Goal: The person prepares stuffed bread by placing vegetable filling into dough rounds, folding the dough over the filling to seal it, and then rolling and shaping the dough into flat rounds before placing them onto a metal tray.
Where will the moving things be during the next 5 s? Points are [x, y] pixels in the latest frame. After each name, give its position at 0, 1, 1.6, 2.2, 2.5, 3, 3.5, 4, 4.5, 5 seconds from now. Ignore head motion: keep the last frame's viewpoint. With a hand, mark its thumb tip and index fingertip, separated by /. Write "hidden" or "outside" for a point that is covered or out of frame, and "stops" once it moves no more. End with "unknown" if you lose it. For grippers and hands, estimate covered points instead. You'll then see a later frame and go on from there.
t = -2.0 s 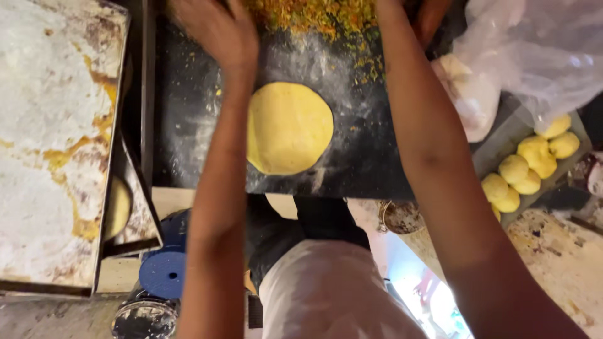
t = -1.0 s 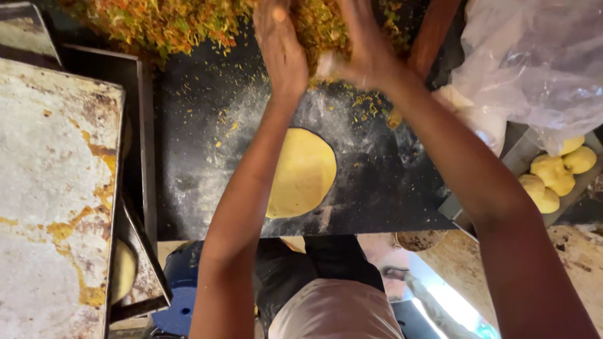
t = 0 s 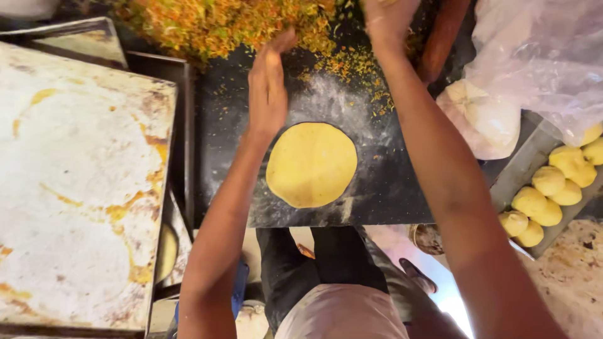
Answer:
flat yellow dough round: [311, 165] [311, 165] [311, 165] [311, 165] [311, 165] [311, 165] [317, 166] [311, 179] [304, 187] [307, 179]
handful of shredded vegetable filling: [322, 74] [310, 184] [319, 187] [325, 173] [325, 173] [325, 173] [325, 173] [315, 187] [309, 196] [312, 174]
left hand: [271, 57]/[288, 37] [281, 191]/[300, 159] [305, 176]/[313, 158] [309, 163]/[298, 122] [317, 6]/outside [268, 113]/[256, 105] [289, 178]/[283, 178] [270, 184]/[271, 180] [296, 188]/[296, 185] [314, 198]/[314, 180]

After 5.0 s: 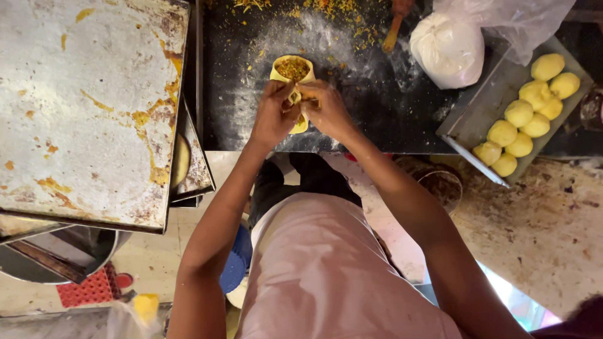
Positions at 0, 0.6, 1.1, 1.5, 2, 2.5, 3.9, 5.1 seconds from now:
flat yellow dough round: [292, 92] [291, 87] [282, 88] [283, 83] [289, 90] [297, 92] [295, 103] [296, 113]
handful of shredded vegetable filling: [293, 75] [285, 67] [282, 69] [283, 71] [291, 73] [298, 75] [290, 119] [308, 114]
left hand: [296, 101]/[295, 82] [289, 92]/[286, 82] [283, 92]/[280, 81] [282, 91]/[280, 81] [284, 89]/[277, 74] [290, 92]/[288, 79] [292, 91]/[292, 82] [287, 117]/[275, 84]
right hand: [306, 103]/[297, 86] [291, 75]/[279, 61] [303, 75]/[279, 72] [281, 60]/[267, 60] [304, 79]/[282, 84] [301, 67]/[294, 64] [311, 89]/[300, 82] [288, 104]/[279, 102]

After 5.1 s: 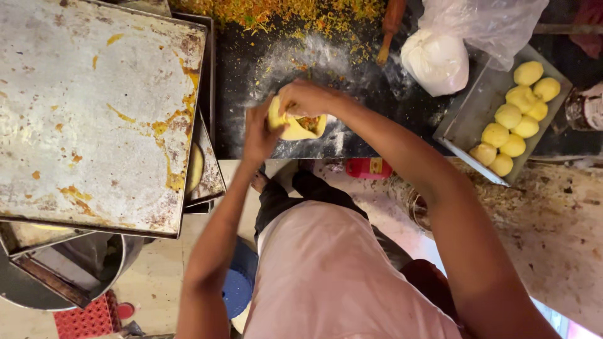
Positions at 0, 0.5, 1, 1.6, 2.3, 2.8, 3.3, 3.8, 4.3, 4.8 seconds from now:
left hand: [286, 126]/[275, 95] [287, 127]/[283, 106] [291, 126]/[288, 102] [299, 121]/[305, 98] [298, 122]/[306, 105] [295, 122]/[303, 105] [292, 118]/[295, 91] [274, 121]/[256, 90] [270, 127]/[251, 99] [274, 133]/[265, 103]
right hand: [287, 114]/[279, 112] [304, 121]/[307, 113] [326, 78]/[316, 63] [319, 128]/[305, 114] [321, 130]/[310, 114] [306, 127]/[311, 114] [300, 122]/[301, 111] [292, 125]/[293, 106] [285, 123]/[285, 112] [294, 144]/[281, 115]

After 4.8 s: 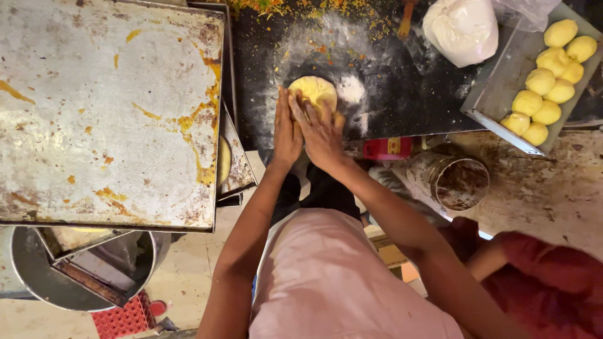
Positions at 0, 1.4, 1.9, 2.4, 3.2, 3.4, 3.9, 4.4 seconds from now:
flat yellow dough round: [312, 100] [284, 151] [354, 87] [349, 87] [333, 85] [332, 84] [346, 83] [335, 78]
left hand: [295, 119]/[285, 89] [270, 148]/[281, 135] [302, 89]/[298, 72] [294, 99]/[299, 84] [284, 103]/[299, 88] [296, 107]/[302, 91] [287, 89]/[308, 75] [287, 85]/[298, 69]
right hand: [315, 130]/[301, 101] [357, 58]/[350, 28] [359, 77]/[368, 37] [330, 49]/[354, 3] [322, 67]/[336, 31] [341, 48]/[342, 27] [342, 27]/outside [353, 61]/[356, 38]

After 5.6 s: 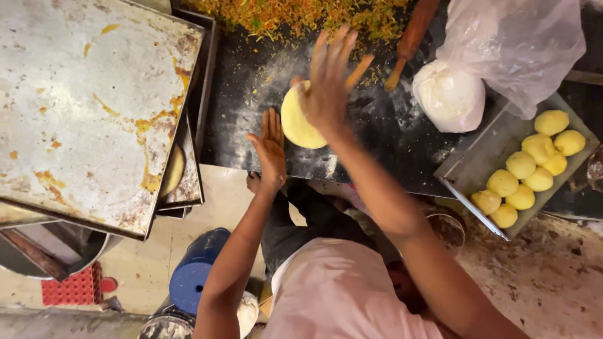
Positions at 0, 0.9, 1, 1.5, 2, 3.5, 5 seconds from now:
flat yellow dough round: [309, 115] [309, 115] [311, 113] [307, 115] [312, 114] [296, 122] [296, 122]
left hand: [249, 134]/[266, 110] [301, 151]/[292, 126] [300, 152]/[291, 128] [257, 103]/[270, 94] [246, 123]/[267, 110] [295, 161]/[282, 135] [268, 163]/[255, 145]
right hand: [288, 82]/[313, 47] [276, 77]/[292, 44] [279, 69]/[294, 39] [319, 72]/[342, 37] [289, 93]/[300, 63] [274, 67]/[289, 32] [256, 81]/[263, 42]

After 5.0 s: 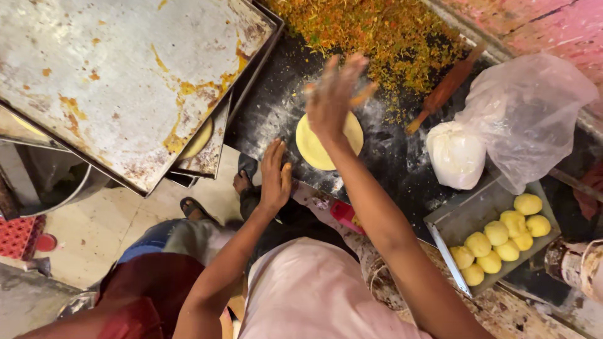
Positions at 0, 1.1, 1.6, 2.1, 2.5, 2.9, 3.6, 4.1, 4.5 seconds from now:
flat yellow dough round: [329, 137] [332, 132] [290, 169] [146, 108] [124, 110] [133, 122] stops
wooden rolling pin: [449, 87] [449, 87] [449, 87] [449, 87] [449, 87] [449, 87] [454, 108] [450, 113] [381, 168]
yellow dough ball: [478, 244] [478, 244] [478, 244] [478, 244] [478, 244] [478, 244] [496, 269] [469, 241] [435, 185]
left hand: [289, 164]/[283, 143] [271, 164]/[247, 155] [272, 178]/[272, 169] [95, 154]/[68, 144] [140, 150]/[118, 128] [279, 142]/[282, 123] [421, 141]/[420, 115] [429, 125]/[423, 120] [346, 186]/[346, 166]
right hand: [308, 88]/[329, 58] [343, 120]/[347, 113] [300, 157]/[290, 139] [142, 90]/[139, 67] [174, 74]/[169, 51] [400, 189]/[412, 186] [476, 250]/[501, 257] [433, 226]/[453, 219] [407, 183]/[417, 170]

